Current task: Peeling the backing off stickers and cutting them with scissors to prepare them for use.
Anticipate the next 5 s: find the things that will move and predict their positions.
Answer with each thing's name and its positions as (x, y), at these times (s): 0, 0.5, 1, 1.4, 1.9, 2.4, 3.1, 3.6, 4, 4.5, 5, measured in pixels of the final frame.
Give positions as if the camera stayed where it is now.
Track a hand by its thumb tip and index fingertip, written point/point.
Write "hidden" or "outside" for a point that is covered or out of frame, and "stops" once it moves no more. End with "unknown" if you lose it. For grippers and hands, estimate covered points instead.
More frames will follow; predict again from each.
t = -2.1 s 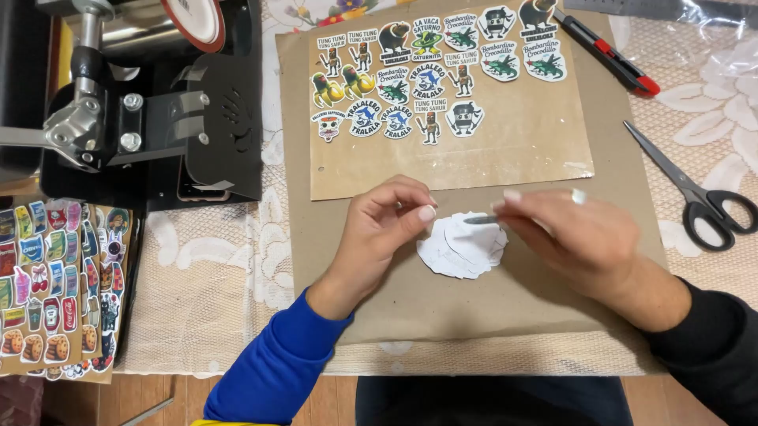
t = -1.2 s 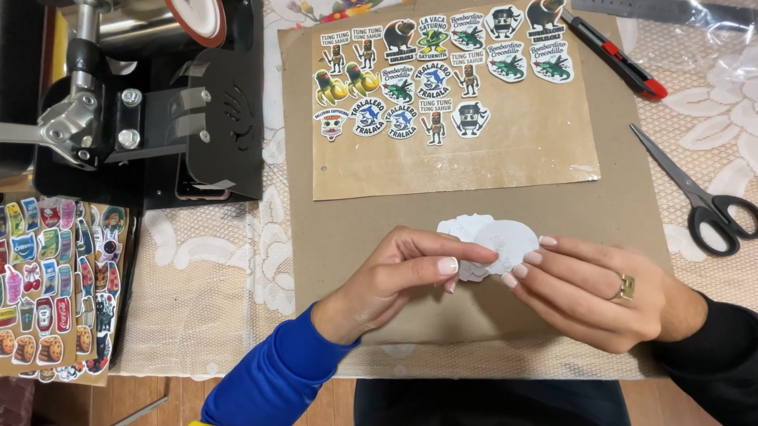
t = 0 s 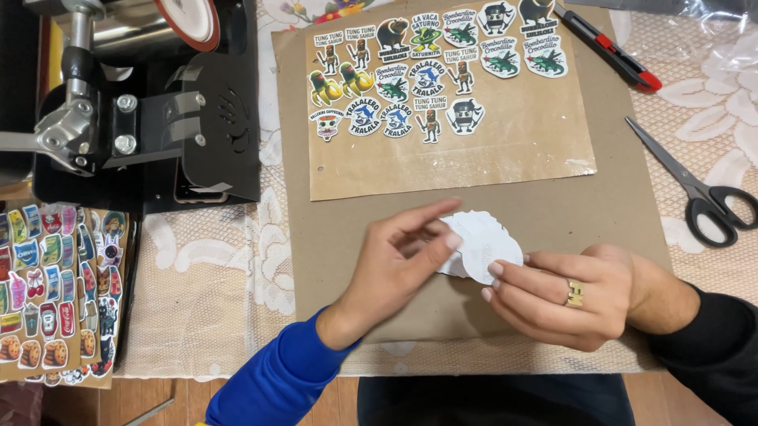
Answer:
round green Starbucks sticker: (491, 257) (463, 243) (470, 231) (493, 260) (548, 198) (546, 205) (591, 248) stops
black-handled scissors: (694, 188) (694, 188) (694, 188) (694, 188) (694, 188) (694, 188) (694, 188) (694, 188) (694, 188) (690, 188) (698, 207)
small piece of clear tape: hidden hidden hidden hidden hidden hidden (619, 207) (630, 242) (622, 245) (603, 231) (607, 260)
left hand: (455, 239)/(461, 204) (463, 248)/(475, 249) (459, 239)/(480, 229) (482, 257)/(487, 259) (539, 189)/(550, 171) (538, 194)/(544, 178) (615, 246)/(614, 209) (623, 249)/(626, 249) (618, 252)/(621, 252) (576, 243)/(587, 237) (584, 266)/(588, 259)
right hand: (512, 300)/(493, 293) (531, 315)/(495, 287) (603, 163)/(596, 147) (590, 166)/(590, 156) (566, 168)/(567, 157) (581, 148)/(581, 145) (706, 220)/(623, 199) (688, 270)/(623, 233) (672, 280)/(615, 237) (731, 206)/(721, 176) (714, 231)/(719, 198)

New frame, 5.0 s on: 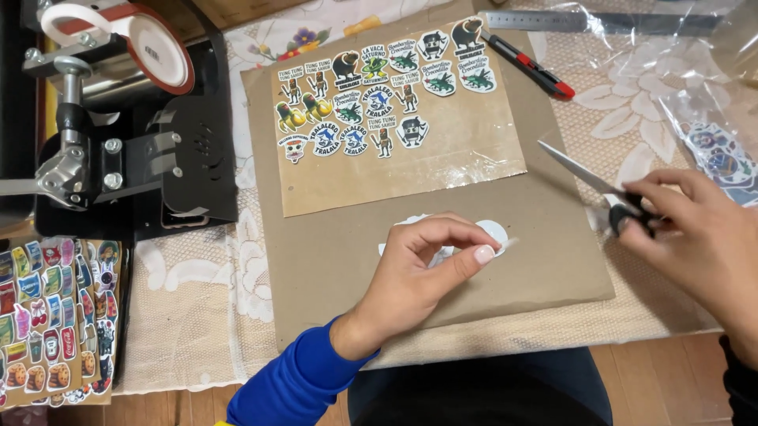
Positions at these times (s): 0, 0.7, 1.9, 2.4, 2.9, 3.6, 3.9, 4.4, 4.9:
round green Starbucks sticker: (491, 237) (491, 237) (491, 237) (493, 238) (491, 237) (468, 233) (465, 231) (440, 123) (443, 121)
black-handled scissors: (614, 195) (564, 311) (563, 287) (589, 265) (586, 260) (525, 219) (514, 217) (491, 142) (493, 139)
left hand: (489, 252)/(494, 246) (491, 246)/(502, 245) (484, 252)/(493, 246) (458, 256)/(485, 232) (463, 255)/(482, 232) (458, 238)/(453, 228) (450, 242)/(449, 224) (427, 113)/(428, 110) (432, 111)/(434, 108)
right hand: (630, 215)/(630, 187) (549, 368)/(545, 305) (541, 338)/(536, 285) (551, 301)/(560, 260) (551, 295)/(561, 259) (487, 246)/(499, 236) (481, 241)/(494, 232) (468, 164)/(479, 161) (476, 164)/(483, 163)

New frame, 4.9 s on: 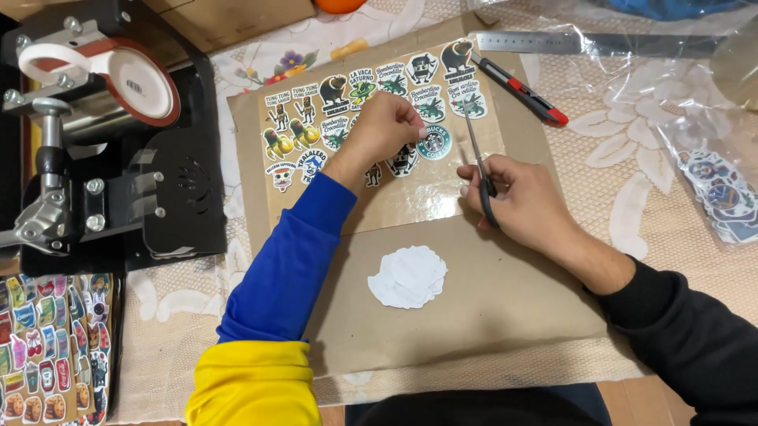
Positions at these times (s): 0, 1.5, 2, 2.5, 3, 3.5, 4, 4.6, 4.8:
black-handled scissors: (481, 170) (472, 182) (468, 189) (474, 185) (481, 171) (481, 175) (429, 353) (439, 349) (437, 353)
left hand: (422, 132)/(424, 129) (409, 142)/(405, 120) (422, 158)/(420, 156) (317, 279)/(323, 264) (162, 258)/(111, 245) (173, 282)/(83, 284) (335, 342)/(286, 253) (358, 338)/(311, 246) (346, 332)/(300, 246)
right hand: (465, 192)/(473, 190) (471, 204)/(472, 186) (489, 209)/(480, 184) (477, 200)/(478, 187) (473, 194)/(483, 182) (469, 204)/(478, 184) outside/(421, 366) (422, 418)/(427, 366) outside/(426, 369)

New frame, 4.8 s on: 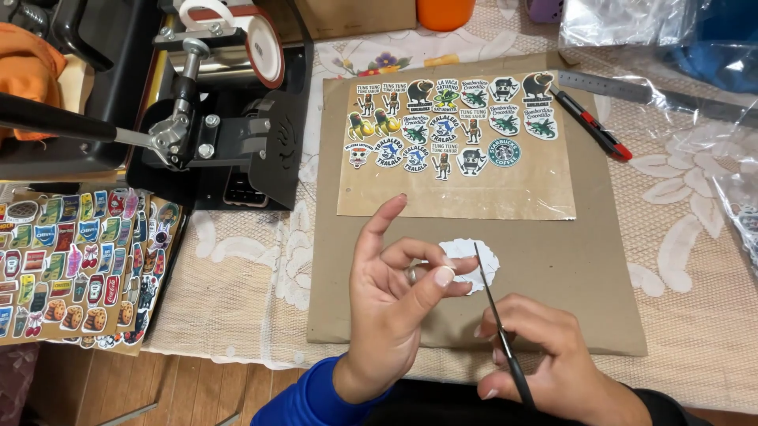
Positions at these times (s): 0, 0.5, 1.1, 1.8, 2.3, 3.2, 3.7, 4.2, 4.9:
black-handled scissors: (499, 325) (498, 326) (507, 310) (516, 292) (510, 294) (590, 259) (617, 260) (623, 254) (624, 248)
left hand: (447, 272)/(402, 200) (452, 274)/(407, 203) (402, 269)/(344, 214) (265, 194)/(172, 183) (450, 277)/(401, 194) (460, 258)/(431, 187) (462, 256)/(442, 181) (458, 252)/(444, 179) (463, 277)/(490, 266)
right hand: (478, 391)/(482, 341) (474, 387)/(480, 340) (477, 357)/(492, 317) (485, 318)/(508, 286) (513, 299)/(531, 285) (604, 291)/(609, 245) (625, 283)/(634, 240) (617, 285)/(627, 237) (495, 269)/(489, 247)

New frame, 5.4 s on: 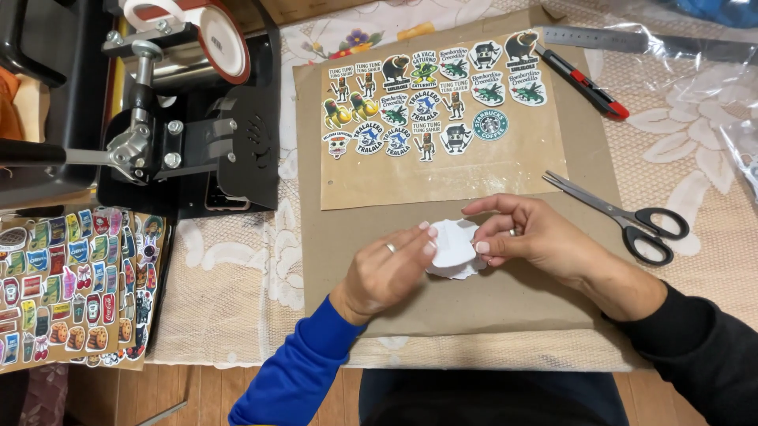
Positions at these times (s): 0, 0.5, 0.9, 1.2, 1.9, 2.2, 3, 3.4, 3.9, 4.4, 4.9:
round gray Nissan sticker: (452, 243) (453, 241) (461, 241) (461, 249) (482, 233) (484, 241) (480, 247) stops
left hand: (431, 264)/(442, 249) (432, 260)/(437, 246) (442, 262)/(445, 251) (439, 272)/(456, 289) (492, 286)/(476, 244) (471, 295)/(485, 251) (470, 302)/(469, 233) (472, 264)/(480, 265) (468, 254)/(475, 254) (462, 256)/(476, 249) (459, 267)/(478, 256)
right hand: (478, 252)/(467, 214) (479, 249)/(466, 210) (471, 250)/(483, 223) (486, 222)/(468, 232) (490, 241)/(478, 236) (493, 240)/(480, 241) (491, 243)/(475, 237) (487, 248)/(472, 244) (488, 249)/(473, 244) (487, 246)/(471, 245) (486, 253)/(472, 251)

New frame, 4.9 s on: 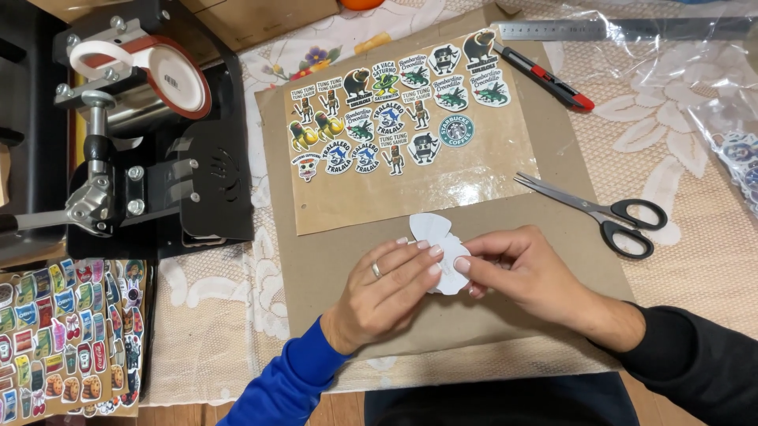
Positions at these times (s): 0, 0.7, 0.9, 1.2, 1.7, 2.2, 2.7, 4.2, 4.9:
round gray Nissan sticker: (449, 263) (463, 217) (480, 181) (496, 116) (484, 136) (469, 143) (498, 121) (493, 124) (489, 127)
left hand: (427, 286)/(445, 272) (451, 213)/(447, 181) (471, 172)/(469, 137) (454, 140)/(462, 127) (465, 146)/(459, 119) (469, 155)/(462, 124) (479, 170)/(475, 135) (483, 159)/(462, 120) (491, 183)/(471, 136)
right hand: (459, 265)/(446, 263) (491, 211)/(487, 203) (497, 166)/(493, 161) (513, 110)/(514, 103) (505, 127)/(507, 112) (484, 147)/(486, 142) (509, 107)/(510, 84) (511, 125)/(508, 114) (508, 136)/(495, 138)

